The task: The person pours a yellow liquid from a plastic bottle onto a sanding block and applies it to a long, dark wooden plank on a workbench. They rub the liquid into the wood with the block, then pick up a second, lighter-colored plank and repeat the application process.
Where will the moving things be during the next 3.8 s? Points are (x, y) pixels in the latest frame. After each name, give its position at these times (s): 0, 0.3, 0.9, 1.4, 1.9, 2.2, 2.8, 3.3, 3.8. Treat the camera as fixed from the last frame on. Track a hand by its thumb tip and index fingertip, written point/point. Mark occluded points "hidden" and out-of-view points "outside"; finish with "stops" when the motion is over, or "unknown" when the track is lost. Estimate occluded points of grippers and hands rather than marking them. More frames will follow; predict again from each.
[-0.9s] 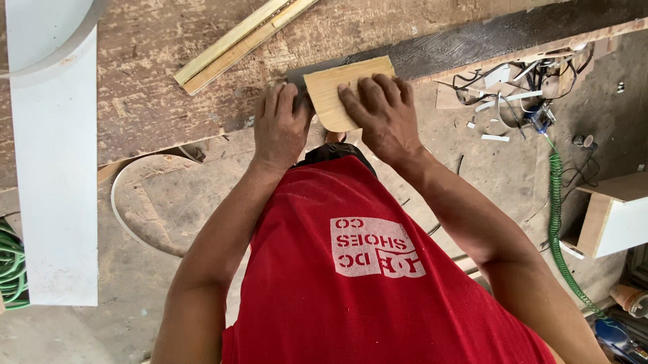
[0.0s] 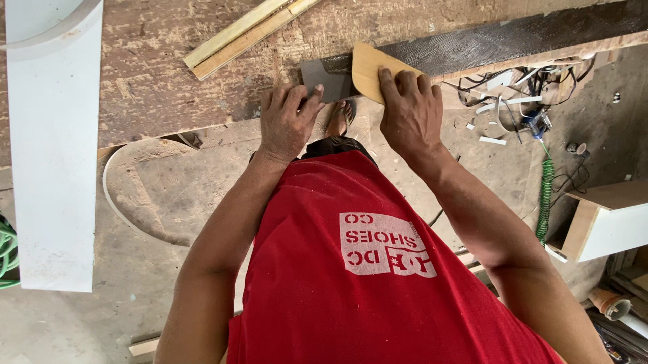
thin tan wood-grain spreader card: (381, 73) (325, 86) (315, 89) (318, 100) (331, 116) (362, 114) (401, 92) (368, 99) (408, 109)
left hand: (323, 106)/(320, 98) (313, 100)/(310, 114) (311, 104)/(311, 110) (276, 94)/(281, 92) (287, 79)/(298, 88) (310, 97)/(306, 83) (320, 111)/(309, 80) stops
right hand: (391, 99)/(379, 83) (338, 116)/(335, 97) (334, 117)/(328, 98) (324, 126)/(327, 102) (338, 140)/(330, 114) (374, 132)/(365, 114) (410, 104)/(404, 85) (372, 121)/(364, 99) (421, 127)/(408, 110)

